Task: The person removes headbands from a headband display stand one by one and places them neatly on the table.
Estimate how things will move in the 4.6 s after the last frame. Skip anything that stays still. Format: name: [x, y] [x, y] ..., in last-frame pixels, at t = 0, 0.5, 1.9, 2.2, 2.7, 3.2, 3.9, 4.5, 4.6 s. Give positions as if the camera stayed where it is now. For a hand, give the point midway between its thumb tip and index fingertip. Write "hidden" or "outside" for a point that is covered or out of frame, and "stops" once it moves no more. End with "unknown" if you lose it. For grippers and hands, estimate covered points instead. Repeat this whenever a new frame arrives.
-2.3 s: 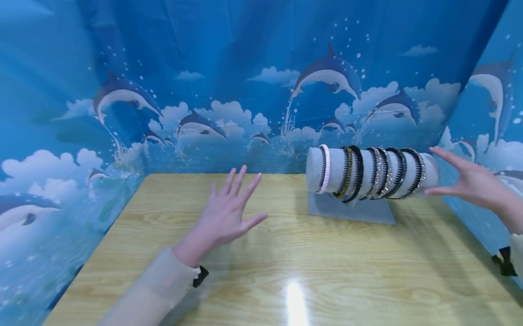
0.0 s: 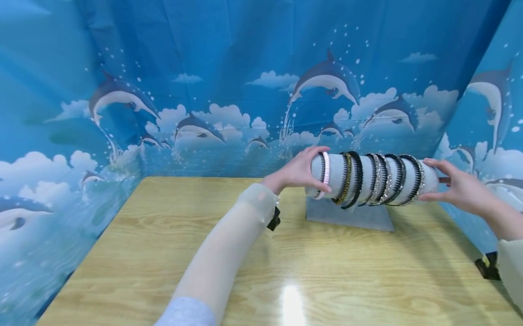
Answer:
pink headband: [326, 170] [321, 170] [317, 170] [316, 170] [315, 171] [311, 173] [294, 186] [261, 186] [253, 187]
left hand: [330, 168] [325, 165] [320, 167] [320, 166] [318, 167] [314, 167] [298, 183] [263, 183] [256, 184]

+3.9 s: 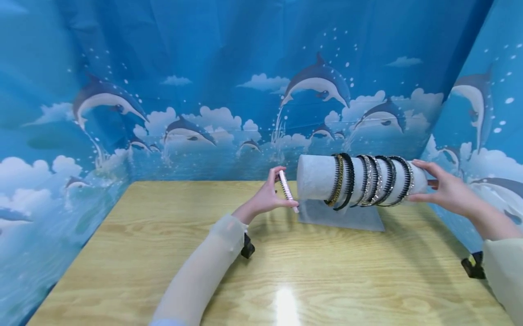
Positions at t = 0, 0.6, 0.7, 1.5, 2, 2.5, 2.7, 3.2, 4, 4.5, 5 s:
pink headband: [287, 188] [255, 191] [247, 192] [195, 192] [183, 197] [187, 213] [189, 222] [189, 233] [186, 236] [183, 230] [165, 223]
left hand: [290, 185] [256, 185] [248, 187] [192, 183] [178, 188] [182, 207] [183, 215] [186, 225] [166, 219] [149, 227] [132, 226]

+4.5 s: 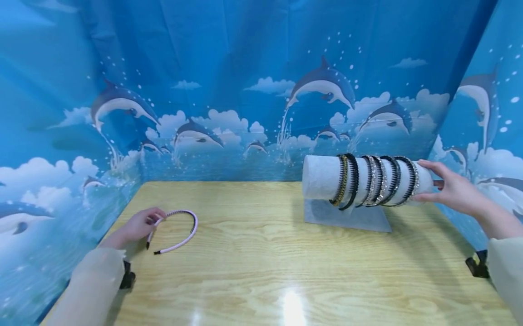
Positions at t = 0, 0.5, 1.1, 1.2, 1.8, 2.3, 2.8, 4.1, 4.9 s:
pink headband: [193, 220] [176, 214] [173, 207] stops
gold and black beaded headband: [344, 178] [344, 178] [344, 178] [344, 178] [344, 178] [344, 178] [344, 178] hidden [333, 177]
left hand: [159, 224] [143, 224] [138, 218] [139, 217] [145, 205] [218, 179] [299, 159] unknown

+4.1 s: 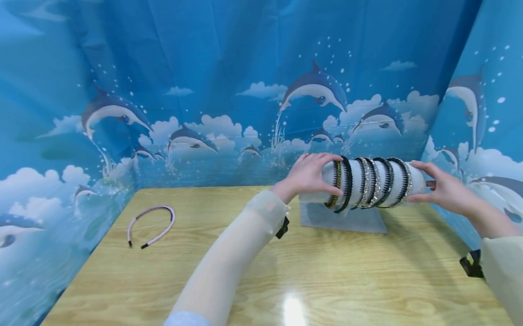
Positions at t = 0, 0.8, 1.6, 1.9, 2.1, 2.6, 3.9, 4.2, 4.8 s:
gold and black beaded headband: hidden [327, 179] [315, 179] [315, 179] [315, 179] [314, 178] [303, 180] [294, 183] [262, 187]

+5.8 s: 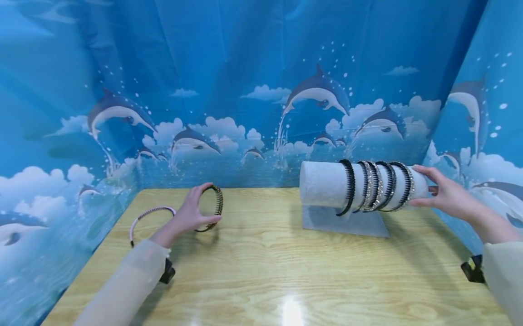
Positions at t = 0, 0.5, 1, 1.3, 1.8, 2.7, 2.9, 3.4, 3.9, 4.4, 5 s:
gold and black beaded headband: [219, 203] [222, 215] [225, 225] [227, 227] [226, 231] [229, 226] [225, 221] [214, 211] stops
left hand: [216, 200] [220, 213] [224, 224] [224, 225] [221, 219] [203, 218] [199, 217] [189, 214] [188, 211] [208, 197] [255, 187]

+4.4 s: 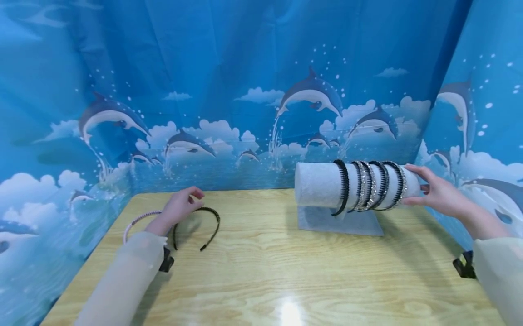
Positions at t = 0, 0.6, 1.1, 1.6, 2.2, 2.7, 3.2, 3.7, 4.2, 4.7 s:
black toothed headband: [345, 186] [345, 186] [345, 186] [345, 186] [345, 186] [344, 186] [340, 183] [330, 183] [312, 184] [309, 183]
left hand: [204, 200] [251, 188] [296, 169] [336, 157] [348, 166] [348, 174] [348, 175] [338, 176] [319, 176] [315, 178]

